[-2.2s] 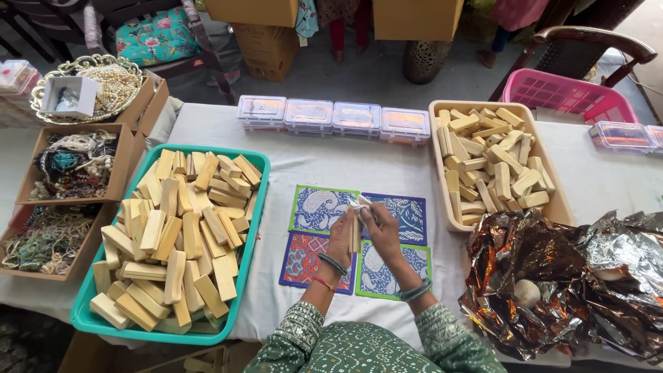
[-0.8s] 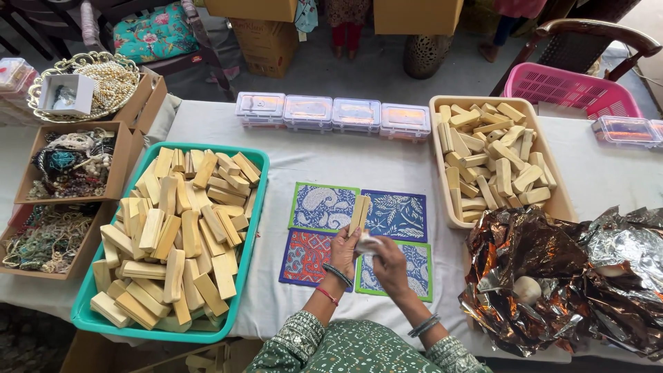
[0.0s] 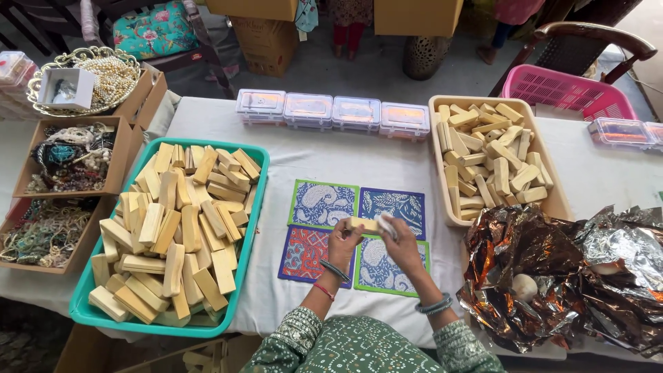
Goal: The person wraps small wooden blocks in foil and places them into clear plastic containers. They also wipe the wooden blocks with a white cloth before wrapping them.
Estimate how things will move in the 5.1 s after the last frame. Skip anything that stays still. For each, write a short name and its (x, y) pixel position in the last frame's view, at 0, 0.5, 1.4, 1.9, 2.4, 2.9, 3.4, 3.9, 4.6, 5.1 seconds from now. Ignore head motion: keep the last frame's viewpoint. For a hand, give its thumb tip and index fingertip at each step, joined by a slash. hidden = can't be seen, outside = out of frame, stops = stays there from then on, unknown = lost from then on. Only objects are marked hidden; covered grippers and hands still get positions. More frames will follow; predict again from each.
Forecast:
pale wooden block: (365, 225) (360, 241) (356, 245) (325, 250) (306, 249) stops
pale wooden block: hidden hidden hidden hidden hidden hidden hidden (259, 197) (349, 219) (351, 223)
white cloth: (386, 225) (366, 216) (361, 215) (368, 250) (415, 257) (420, 259) (421, 258) (410, 255) (358, 209) (354, 197)
left hand: (362, 227)/(356, 221) (353, 226)/(363, 221) (349, 223)/(361, 234) (330, 245)/(333, 246) (309, 254)/(297, 242) (222, 213)/(205, 192) (210, 208)/(217, 205) (247, 203)/(249, 196) (339, 208)/(359, 203) (343, 204)/(355, 196)
right hand: (384, 232)/(382, 216) (366, 229)/(363, 210) (365, 221)/(361, 209) (364, 247)/(363, 246) (412, 245)/(414, 243) (420, 251)/(423, 251) (420, 254)/(424, 251) (415, 242)/(418, 237) (359, 226)/(357, 207) (355, 213)/(350, 196)

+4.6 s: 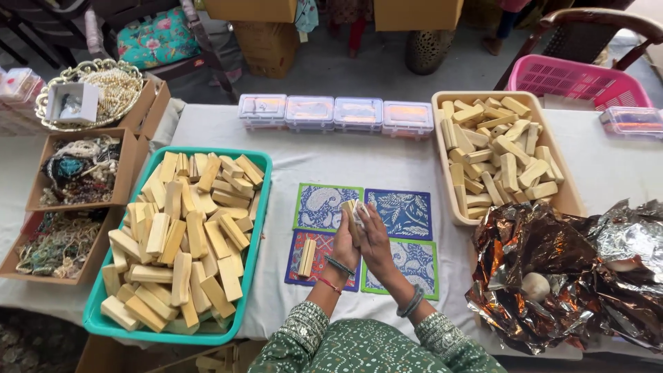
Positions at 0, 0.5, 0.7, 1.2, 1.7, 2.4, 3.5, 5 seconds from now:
pale wooden block: (351, 222) (353, 226) (350, 208) (362, 223) (350, 217) (362, 232) (370, 221) (376, 212)
white cloth: (359, 211) (355, 200) (357, 199) (362, 198) (353, 223) (367, 209) (386, 218) (392, 226)
left hand: (341, 211)/(361, 205) (345, 207)/(357, 198) (331, 202)/(353, 197) (348, 208)/(368, 210) (338, 209)/(354, 209) (352, 212)/(363, 209) (350, 208)/(344, 204) (364, 226)/(368, 219)
right hand: (360, 229)/(359, 209) (356, 216)/(351, 199) (346, 225)/(343, 208) (363, 205)/(359, 195) (356, 246)/(351, 229) (369, 230)/(363, 213) (376, 230)/(381, 219) (395, 243)/(394, 227)

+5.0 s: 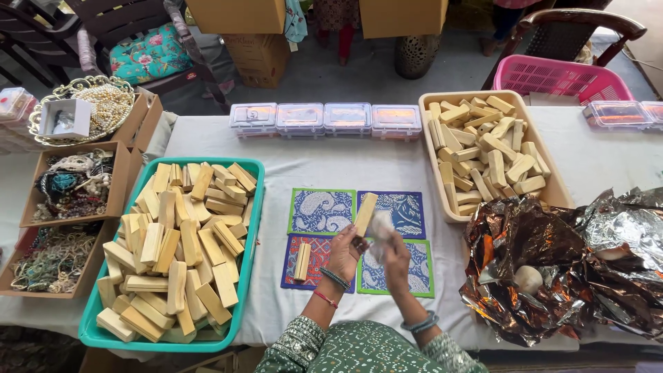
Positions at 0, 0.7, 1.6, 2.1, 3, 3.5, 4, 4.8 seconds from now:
pale wooden block: (365, 214) (356, 233) (350, 216) (362, 234) (352, 239) (333, 218) (346, 220) (355, 228)
white cloth: (381, 227) (360, 207) (360, 229) (366, 207) (357, 220) (344, 225) (366, 226) (380, 210)
left hand: (354, 228)/(358, 221) (344, 221)/(361, 231) (343, 218)/(355, 216) (350, 217)/(364, 240) (340, 219)/(356, 218) (327, 212)/(336, 208) (337, 218)/(337, 212) (351, 221)/(347, 219)
right hand: (384, 243)/(383, 228) (360, 228)/(359, 216) (356, 247)/(356, 233) (363, 215)/(363, 206) (357, 239)/(355, 224) (343, 246)/(340, 232) (363, 234)/(363, 227) (377, 225)/(375, 216)

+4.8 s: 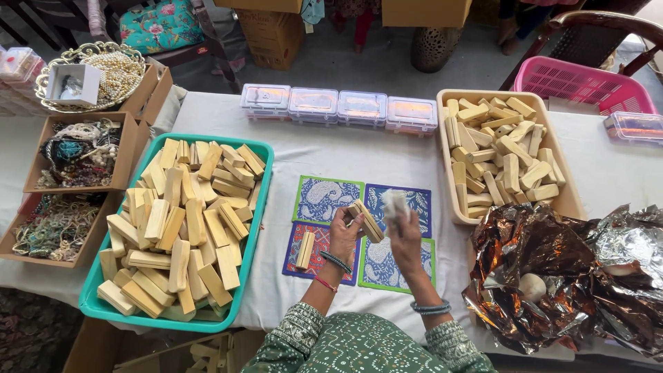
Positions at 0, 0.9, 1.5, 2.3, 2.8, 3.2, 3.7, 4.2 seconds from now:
pale wooden block: (366, 221) (351, 215) (359, 227) (359, 225) (349, 215) (350, 212) (358, 233) (346, 220)
white cloth: (395, 205) (396, 226) (369, 200) (369, 205) (366, 228) (362, 223) (363, 198) (361, 244)
left hand: (363, 213)/(358, 210) (341, 207)/(341, 200) (353, 212)/(357, 201) (363, 212)/(363, 206) (338, 203)/(336, 188) (340, 207)/(352, 200) (353, 210)/(366, 217) (329, 205)/(343, 198)
right hand: (390, 220)/(389, 211) (395, 242)/(391, 229) (368, 218)/(365, 200) (365, 218)/(365, 206) (360, 232)/(358, 227) (354, 239)/(356, 225) (364, 198)/(358, 205) (351, 245)/(352, 242)

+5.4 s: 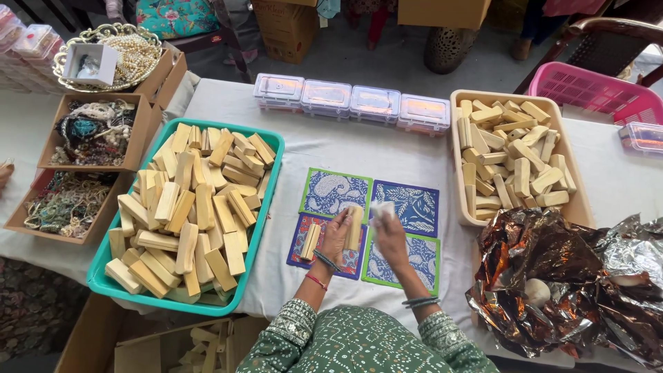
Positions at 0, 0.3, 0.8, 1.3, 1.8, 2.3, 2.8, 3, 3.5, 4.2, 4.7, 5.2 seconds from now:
pale wooden block: (354, 228) (305, 225) (303, 232) (307, 236) (302, 239) stops
white cloth: (382, 212) (408, 234) (410, 256) (452, 253) (452, 263) stops
silver and copper foil sheet: hidden hidden hidden hidden hidden (579, 247) (589, 249) (592, 246) (433, 214) (378, 232) (396, 238) (394, 237)
left hand: (351, 217)/(354, 207) (310, 231)/(297, 212) (305, 237)/(296, 219) (311, 239)/(302, 229) (350, 240)/(345, 228) (353, 247)/(351, 237) (352, 248)/(351, 240) (355, 247)/(354, 239) (357, 235)/(364, 233) (350, 239)/(361, 237) (363, 223)/(362, 219) (365, 215)/(360, 212)
right hand: (376, 219)/(378, 213) (402, 237)/(404, 232) (406, 255)/(409, 250) (445, 263)/(454, 249) (499, 267)/(506, 262) (540, 251)/(545, 251) (611, 270)/(601, 272) (619, 268)/(605, 268) (415, 250)/(415, 242) (413, 240)/(406, 237) (417, 263)/(417, 267) (393, 278)/(394, 290)

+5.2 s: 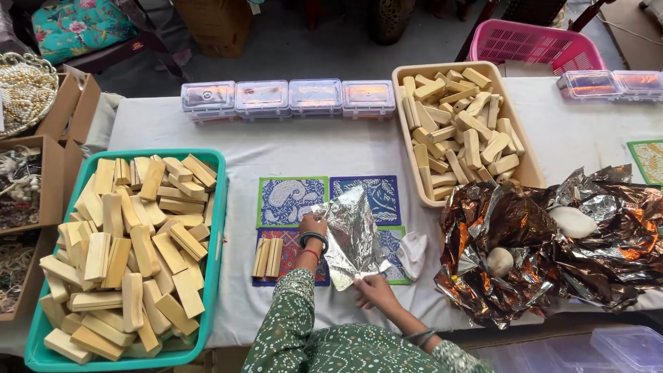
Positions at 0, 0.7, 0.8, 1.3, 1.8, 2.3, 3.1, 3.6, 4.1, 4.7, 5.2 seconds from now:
pale wooden block: (273, 257) (273, 257) (273, 257) (273, 257) (273, 257) (279, 263) (332, 214) (335, 213) (335, 213) (333, 218) (335, 219)
silver and copper foil sheet: (351, 236) (345, 232) (344, 233) (341, 233) (345, 231) (342, 235) (334, 237) (336, 235) (337, 236) (332, 243) (333, 243)
left hand: (321, 217)/(316, 215) (340, 243)/(340, 223) (343, 252)/(340, 231) (357, 280)/(339, 234) (363, 272)/(342, 232) (343, 255)/(340, 234) (353, 280)/(334, 235) stops
right hand: (355, 280)/(357, 292) (346, 257)/(341, 234) (349, 251)/(344, 230) (350, 252)/(347, 225) (281, 264)/(265, 257) (281, 260)/(275, 255) (332, 221)/(331, 211) (333, 220)/(333, 209) (342, 206)/(344, 198) (344, 220)/(335, 213) (347, 229)/(340, 217)

